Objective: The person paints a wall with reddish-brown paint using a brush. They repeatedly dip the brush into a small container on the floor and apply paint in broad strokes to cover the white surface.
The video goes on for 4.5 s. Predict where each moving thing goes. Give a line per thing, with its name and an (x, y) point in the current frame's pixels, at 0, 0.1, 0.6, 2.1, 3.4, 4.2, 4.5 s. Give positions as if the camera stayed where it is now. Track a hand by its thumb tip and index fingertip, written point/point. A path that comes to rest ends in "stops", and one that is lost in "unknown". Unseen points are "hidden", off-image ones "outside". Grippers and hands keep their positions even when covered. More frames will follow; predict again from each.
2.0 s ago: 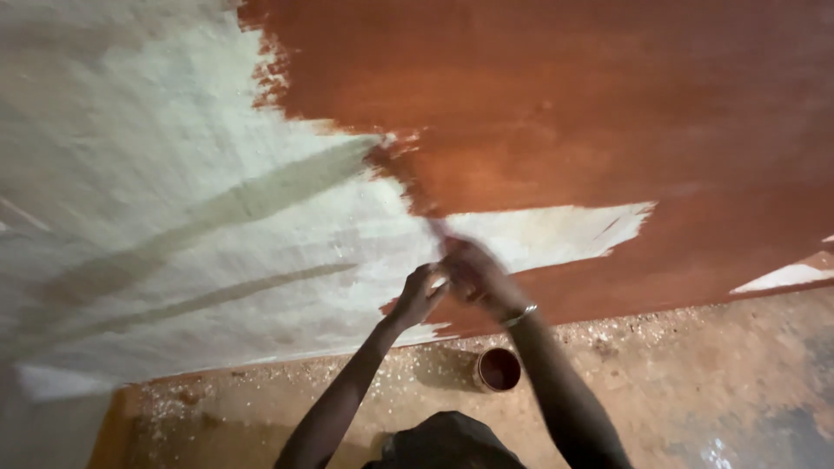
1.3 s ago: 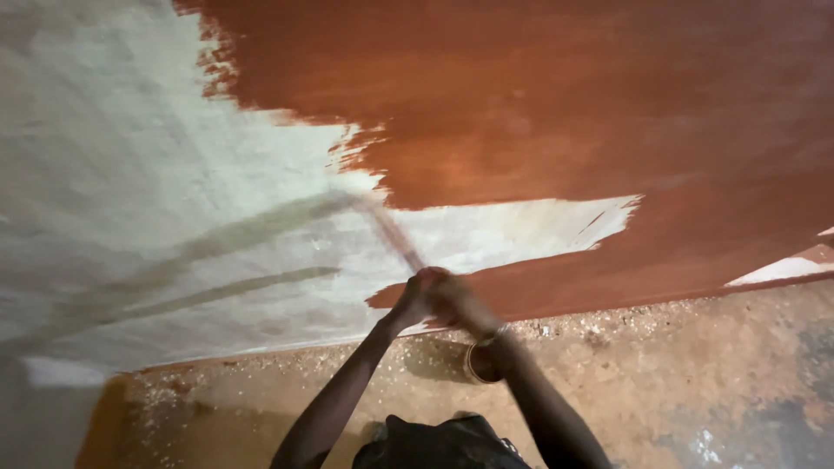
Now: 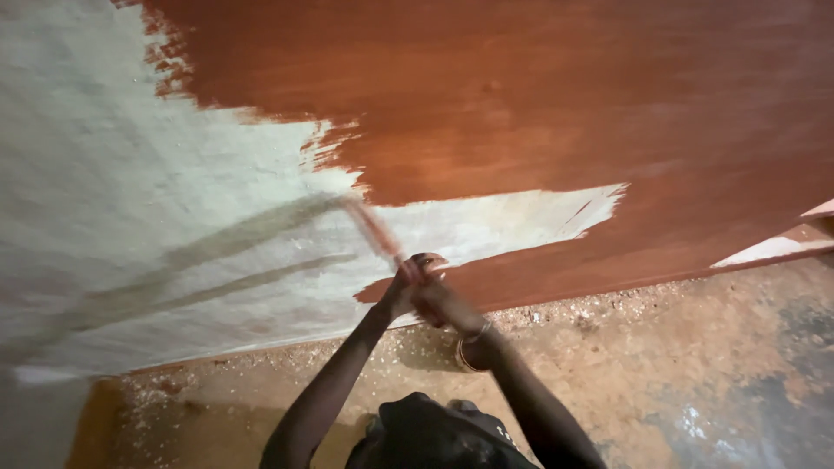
paintbrush with red handle: (392, 253) (447, 240) (337, 280) (547, 230) (395, 262) (441, 235) (389, 221)
left hand: (434, 273)/(440, 260) (437, 277)/(440, 263) (434, 281)/(438, 269) (488, 275)/(489, 268) (468, 279)/(469, 270) (413, 274)/(415, 268) (410, 263)/(414, 251)
right hand: (420, 292)/(411, 281) (458, 274)/(455, 278) (383, 304)/(377, 300) (565, 260)/(559, 270) (437, 294)/(429, 307) (449, 266)/(443, 281) (400, 246)/(395, 267)

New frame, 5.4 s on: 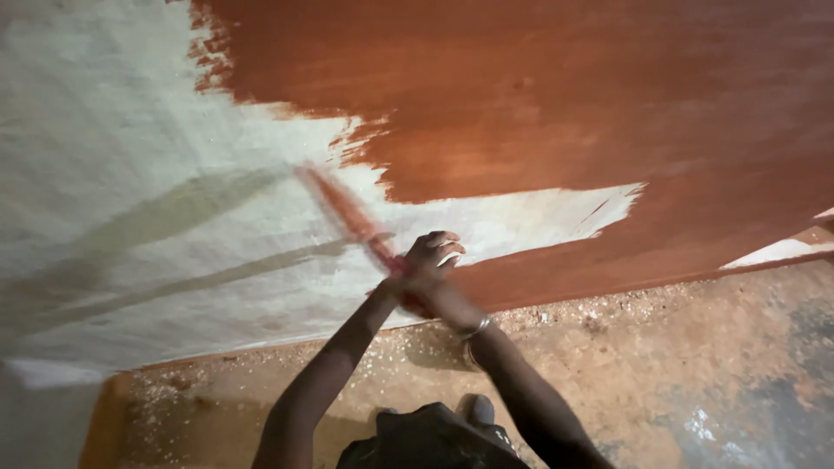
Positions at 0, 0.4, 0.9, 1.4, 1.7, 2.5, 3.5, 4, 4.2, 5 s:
paintbrush with red handle: (369, 236) (511, 207) (659, 209) (524, 230) (659, 226) (504, 251) (498, 345) (481, 366) (470, 355) (471, 349)
left hand: (453, 262)/(457, 246) (458, 264)/(463, 254) (492, 265)/(494, 262) (509, 272)/(511, 267) (516, 269)/(516, 266) (525, 290)/(528, 279) (482, 379)/(475, 365) (449, 394)/(442, 380) (448, 383)/(441, 366) (449, 376)/(442, 357)
right hand: (416, 274)/(407, 269) (500, 242)/(494, 259) (638, 233)/(637, 249) (547, 269)/(550, 285) (630, 252)/(627, 270) (520, 298)/(513, 302) (528, 379)/(525, 380) (495, 378)/(499, 377) (479, 364)/(485, 366) (480, 360)/(484, 357)

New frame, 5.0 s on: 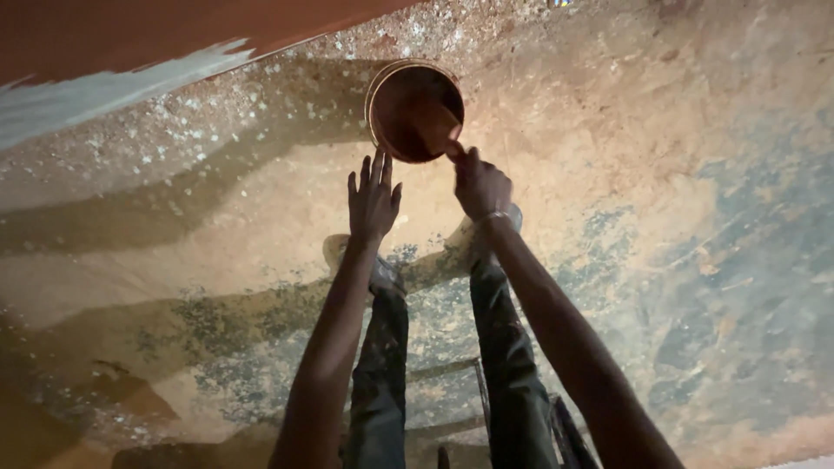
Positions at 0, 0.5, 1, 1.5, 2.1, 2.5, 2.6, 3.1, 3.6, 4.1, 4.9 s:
paintbrush with red handle: (444, 138) (493, 165) (481, 164) (531, 187) hidden hidden hidden hidden hidden hidden hidden
left hand: (399, 186)/(386, 152) (396, 190)/(385, 150) (395, 193)/(386, 152) (389, 214)/(362, 178) unknown
right hand: (460, 164)/(469, 157) (508, 196)/(517, 196) (505, 187)/(492, 204) (540, 235)/(520, 239) unknown

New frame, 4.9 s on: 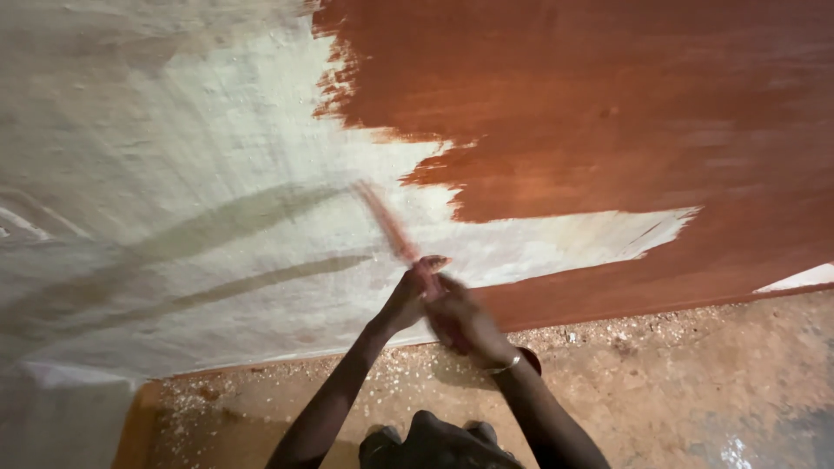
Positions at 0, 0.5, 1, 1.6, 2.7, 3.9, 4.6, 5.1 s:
paintbrush with red handle: (412, 258) (394, 270) (414, 253) (397, 260) (399, 266) (391, 264) (403, 250) (447, 250)
left hand: (444, 288)/(447, 264) (445, 292)/(449, 267) (445, 292)/(449, 260) (439, 274)/(449, 254) (448, 286)/(454, 270) (447, 283)/(455, 269) (446, 287)/(453, 268) (469, 293)/(475, 271)
right hand: (444, 288)/(432, 275) (430, 300)/(417, 282) (438, 281)/(427, 273) (428, 291)/(419, 289) (424, 299)/(416, 295) (421, 293)/(414, 292) (431, 283)/(424, 278) (469, 287)/(460, 287)

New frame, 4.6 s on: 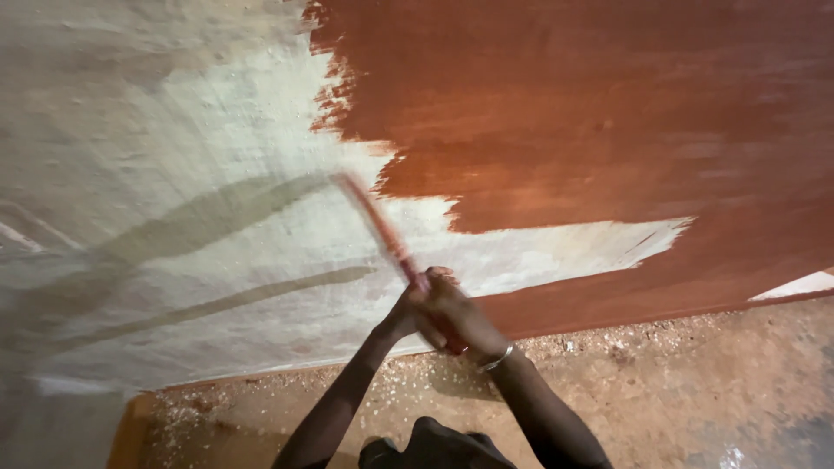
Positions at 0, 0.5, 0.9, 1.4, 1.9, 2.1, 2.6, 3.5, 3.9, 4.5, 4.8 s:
paintbrush with red handle: (403, 258) (447, 257) (609, 255) (534, 256) (363, 289) (515, 258) (367, 279) (652, 246) (465, 293) (465, 289) (602, 270)
left hand: (446, 294)/(452, 275) (468, 300)/(474, 277) (469, 299)/(471, 288) (459, 288)/(459, 277) (436, 298)/(447, 295) (432, 298)/(437, 292) (442, 278)/(445, 267) (475, 288)/(479, 281) (498, 296)/(500, 287) (496, 296)/(499, 287) (471, 293)/(473, 287)
right hand: (431, 290)/(424, 285) (469, 293)/(460, 293) (578, 272)/(569, 284) (525, 281)/(524, 294) (395, 312)/(393, 314) (505, 285)/(498, 294) (399, 312)/(395, 315) (640, 263)/(629, 273) (499, 319)/(494, 322) (489, 320)/(491, 331) (581, 294)/(586, 318)

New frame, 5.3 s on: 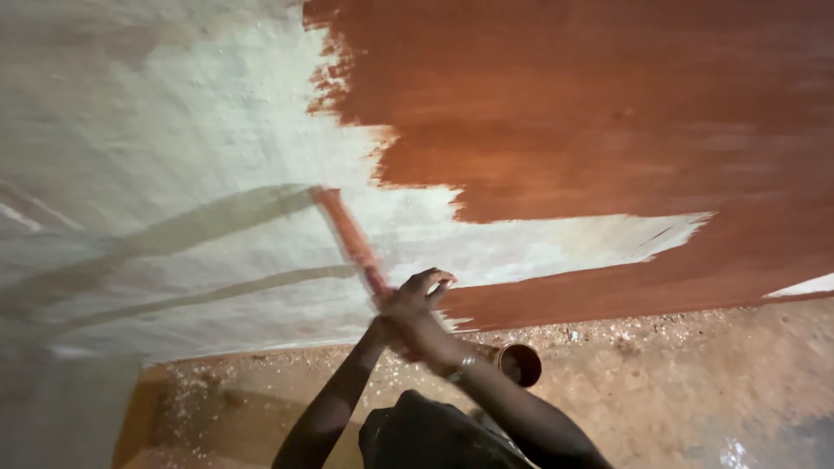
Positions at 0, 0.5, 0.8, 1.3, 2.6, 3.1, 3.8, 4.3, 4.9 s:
paintbrush with red handle: (371, 271) (374, 247) (519, 230) (372, 243) (565, 255) (509, 275) (451, 297) (720, 263) (774, 264)
left hand: (445, 293)/(449, 278) (432, 256)/(440, 256) (431, 265)/(435, 262) (450, 263)/(457, 254) (551, 270)/(555, 264) (545, 283)/(546, 277) (513, 290)/(514, 285) (551, 276)/(556, 264) (593, 292)/(595, 281)
right hand: (393, 301)/(392, 310) (388, 288)/(394, 311) (509, 258)/(507, 278) (404, 278)/(409, 294) (586, 290)/(596, 306) (533, 309)/(528, 311) (478, 327)/(472, 325) (695, 273)/(691, 288) (740, 285)/(733, 309)

